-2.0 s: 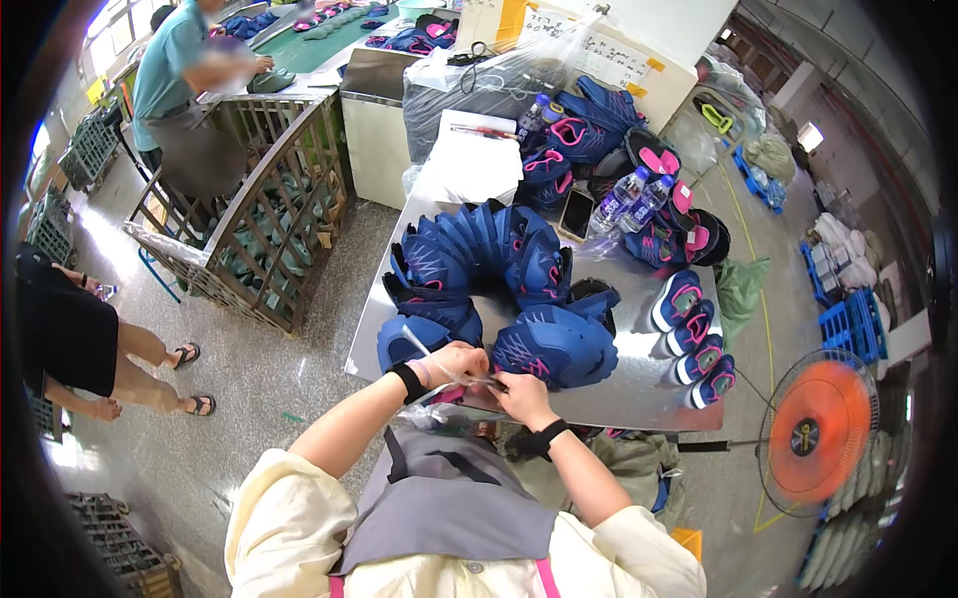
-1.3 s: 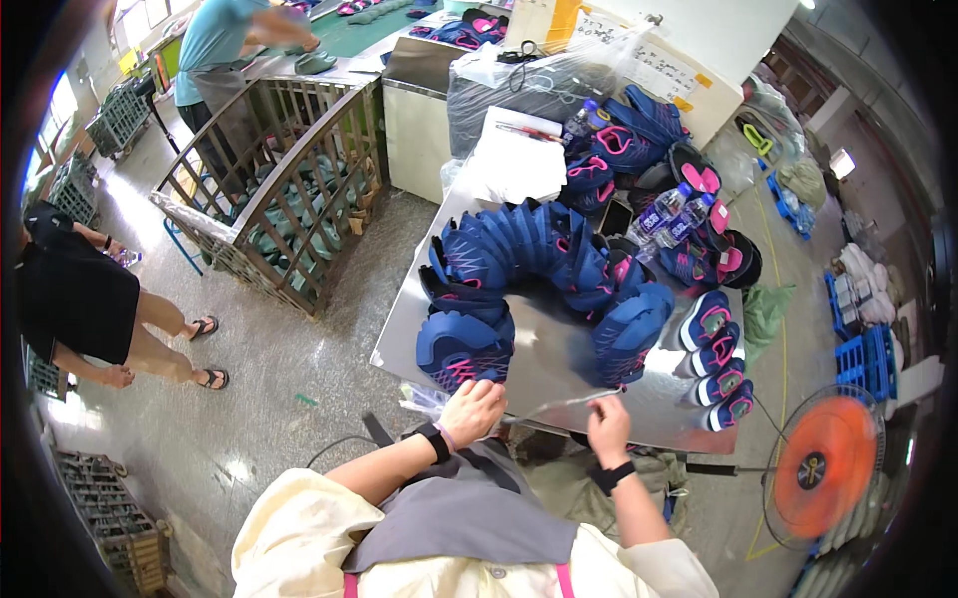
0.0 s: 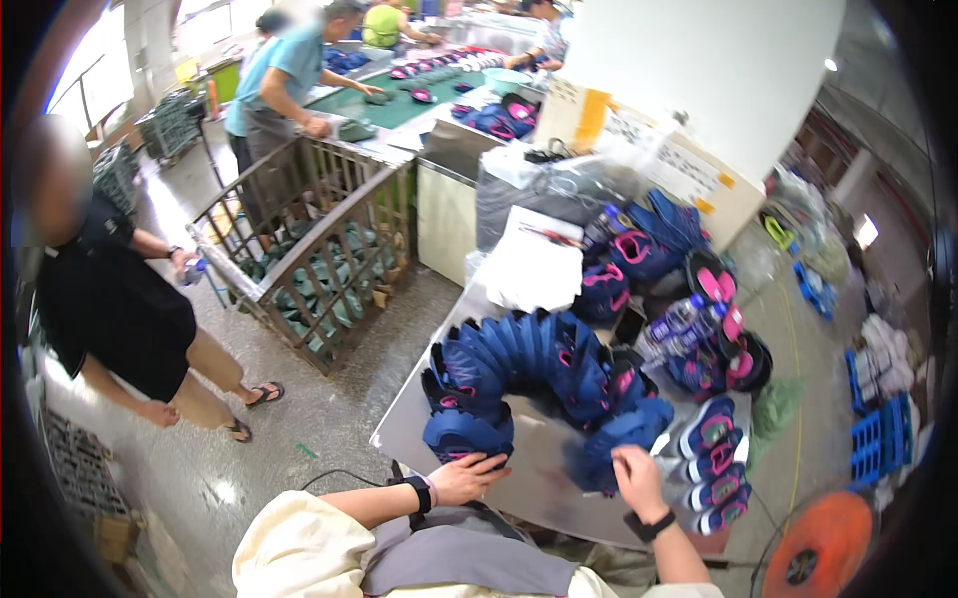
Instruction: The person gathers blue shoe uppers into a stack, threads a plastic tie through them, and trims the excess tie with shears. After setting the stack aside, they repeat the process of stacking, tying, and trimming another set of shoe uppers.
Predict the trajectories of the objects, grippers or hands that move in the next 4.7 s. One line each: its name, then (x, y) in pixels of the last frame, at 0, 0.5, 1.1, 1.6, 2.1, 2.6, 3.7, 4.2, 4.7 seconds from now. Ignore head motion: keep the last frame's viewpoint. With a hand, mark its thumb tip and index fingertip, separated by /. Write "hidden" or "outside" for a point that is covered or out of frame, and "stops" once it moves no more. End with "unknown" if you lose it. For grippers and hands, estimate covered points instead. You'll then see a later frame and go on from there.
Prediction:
stack of blue shoe uppers: (606, 401) (591, 404) (590, 401) (613, 416) (628, 424) (629, 418) (640, 427) (628, 434) (627, 431)
stack of blue shoe uppers: (472, 371) (461, 375) (450, 379) (451, 372) (453, 370) (434, 368) (458, 368) stops
white plastic tie: (659, 446) hidden hidden (553, 370) (575, 369) (552, 334) (510, 257) hidden hidden
left hand: (479, 493)/(486, 486) (551, 377)/(554, 359) (532, 354)/(537, 350) (533, 364)/(524, 349) (567, 359)/(564, 355) (520, 312)/(518, 302) (561, 289)/(546, 242) (640, 399)/(612, 354) (625, 394)/(603, 360)
right hand: (612, 464)/(611, 458) (557, 349)/(549, 323) (557, 345)/(534, 322) (614, 381)/(615, 359) (625, 391)/(626, 367) (647, 387)/(638, 370) (643, 392)/(640, 369) (658, 491)/(701, 454) (635, 471)/(673, 454)

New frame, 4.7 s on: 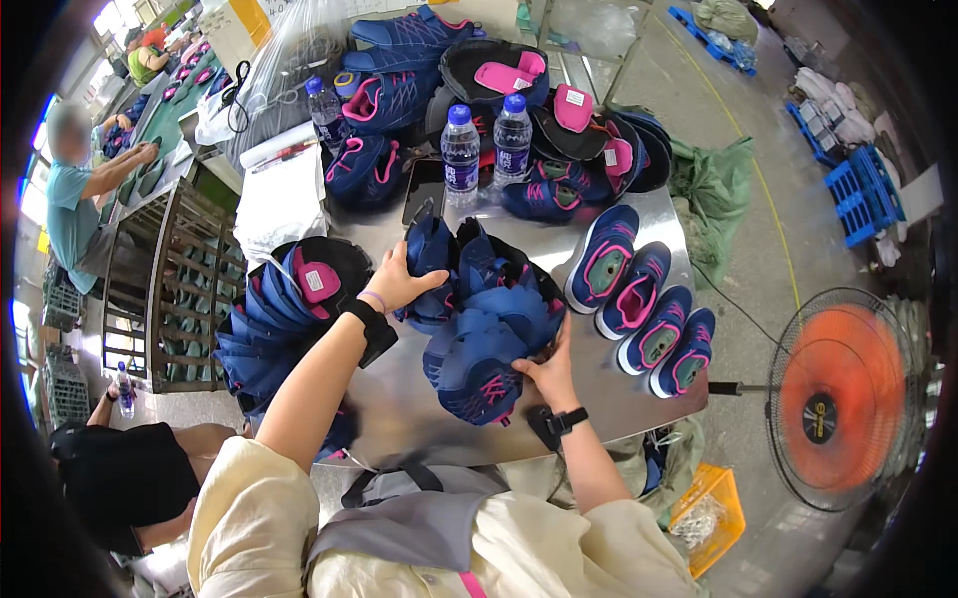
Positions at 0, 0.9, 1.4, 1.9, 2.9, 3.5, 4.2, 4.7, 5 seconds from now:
stack of blue shoe uppers: (482, 317) (370, 252) (193, 429) (161, 350) (181, 59) (251, 54) (236, 67) stops
small black shears: hidden hidden hidden hidden hidden (235, 37) (213, 47) (178, 187) (156, 321)
left hand: (443, 279)/(406, 247) (217, 328)/(216, 256) (143, 476)/(136, 441) (121, 384)/(120, 355) (133, 80)/(141, 68) (213, 37)/(217, 31) (211, 49)/(213, 36) (166, 149)/(173, 135) (250, 287)/(277, 264)
right hand: (515, 364)/(571, 316) (361, 419)/(491, 262) (195, 504)/(158, 447) (148, 411)/(133, 347) (154, 92)/(171, 33) (228, 60)/(255, 26) (206, 59)/(214, 52) (221, 171)/(245, 167) (376, 476)/(394, 472)

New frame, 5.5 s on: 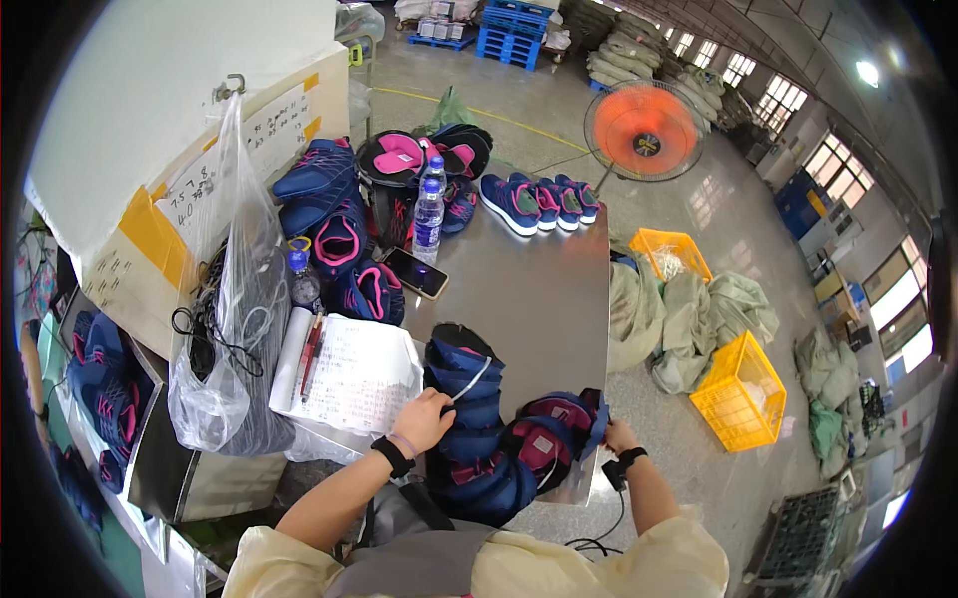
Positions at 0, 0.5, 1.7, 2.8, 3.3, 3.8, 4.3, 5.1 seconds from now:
stack of blue shoe uppers: (486, 448) (549, 423) outside outside outside hidden hidden hidden
white plastic tie: (470, 381) (704, 335) (578, 567) outside outside hidden hidden hidden
small black shears: (725, 285) (778, 301) (514, 343) (503, 424) (503, 424) hidden hidden hidden
left hand: (453, 412)/(451, 404) (445, 349)/(465, 360) outside outside outside unknown
right hand: (604, 424)/(602, 433) (767, 285)/(758, 292) (483, 348)/(488, 349) (487, 454)/(456, 423) (496, 431)/(455, 405) unknown

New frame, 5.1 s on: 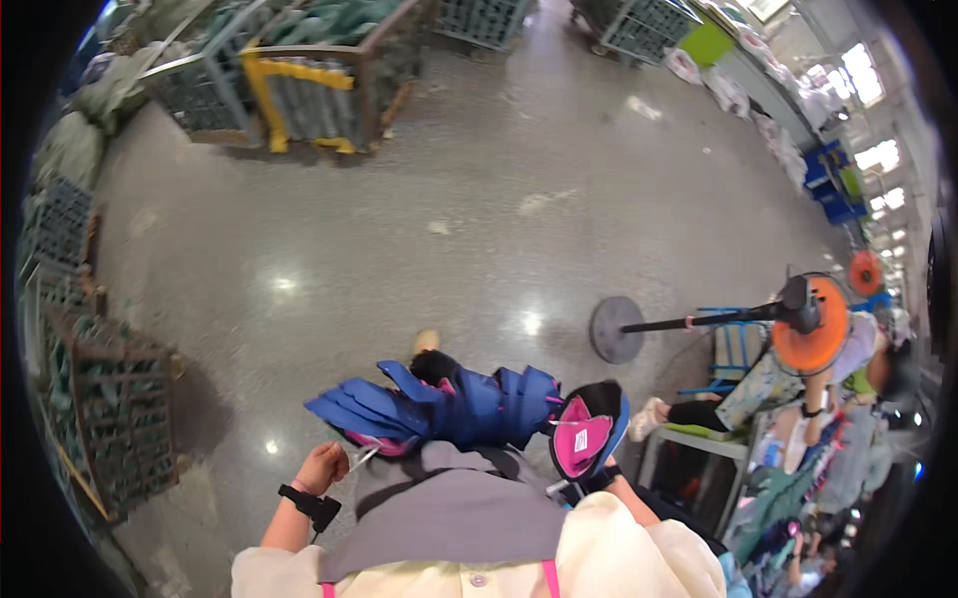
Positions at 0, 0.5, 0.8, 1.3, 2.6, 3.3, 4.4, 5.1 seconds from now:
stack of blue shoe uppers: (472, 411) (614, 216) (663, 141) (728, 171) (850, 344) (872, 305) hidden hidden
white plastic tie: (557, 486) (672, 304) (689, 213) (727, 206) (823, 342) (846, 233) (737, 141) hidden
left hand: (341, 448)/(344, 460) (483, 214)/(474, 216) (598, 134)/(590, 132) (681, 145)/(676, 143) (840, 349)/(838, 348) (838, 239)/(834, 241) (740, 148)/(736, 142) (611, 325)/(599, 326)
right hand: (597, 412)/(579, 412) (661, 272)/(647, 266) (699, 209)/(689, 205) (734, 199)/(730, 198) (832, 343)/(830, 346) (860, 205)/(861, 206) (643, 139)/(632, 139) (496, 211)/(491, 214)

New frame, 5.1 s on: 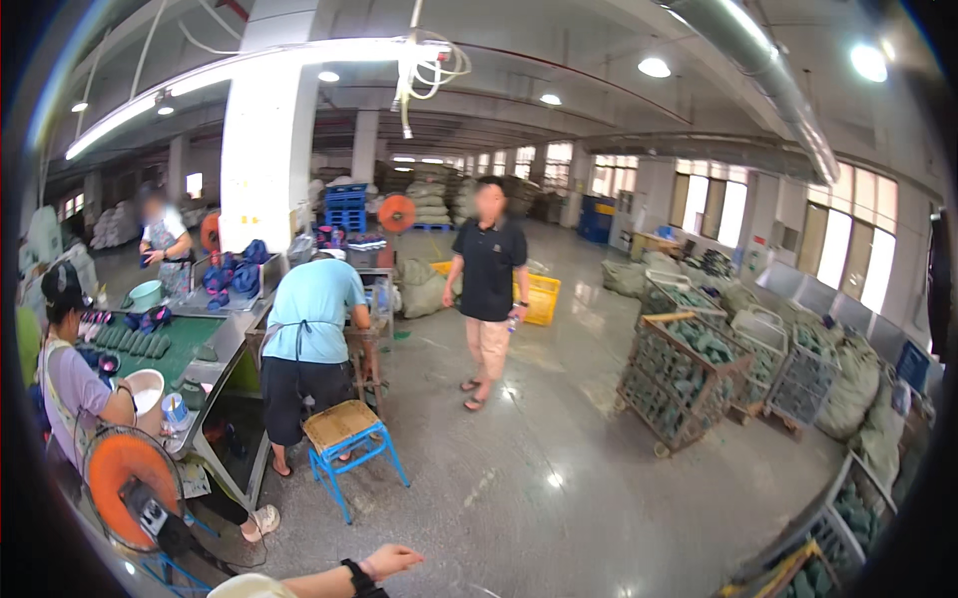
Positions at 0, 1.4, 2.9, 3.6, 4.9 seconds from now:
white plastic tie: hidden (460, 358) (413, 273) (423, 285) hidden
left hand: (419, 556)/(422, 560) (465, 359)/(458, 353) (414, 263)/(415, 267) (414, 273)/(414, 275) (450, 261)/(449, 262)
right hand: outside (466, 360)/(468, 367) (414, 283)/(415, 281) (433, 293)/(432, 299) (473, 279)/(474, 279)

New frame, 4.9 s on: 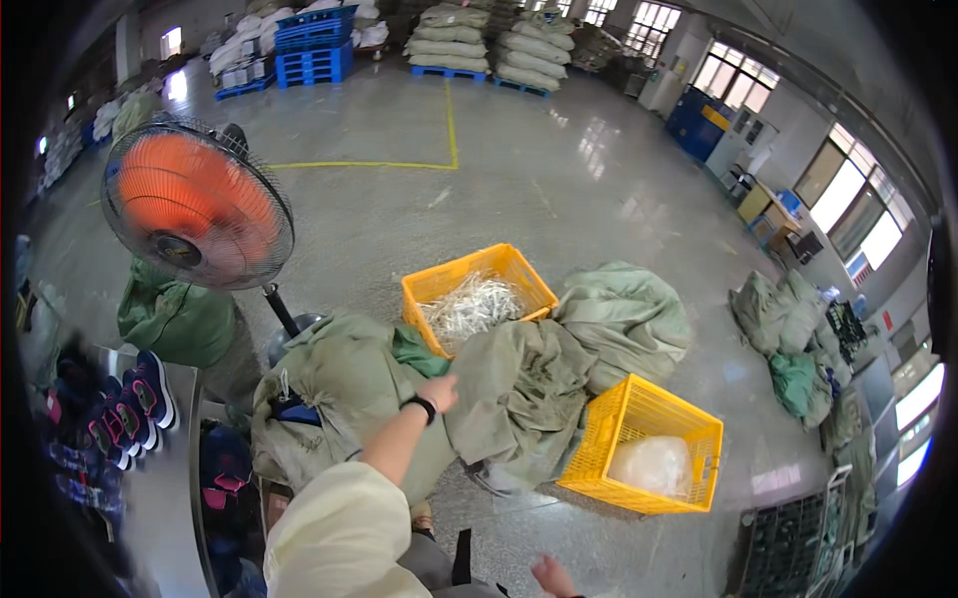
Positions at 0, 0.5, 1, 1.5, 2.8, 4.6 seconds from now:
left hand: (448, 398)/(446, 386) (333, 560)/(332, 553) outside outside unknown
right hand: (535, 569)/(537, 555) outside outside unknown

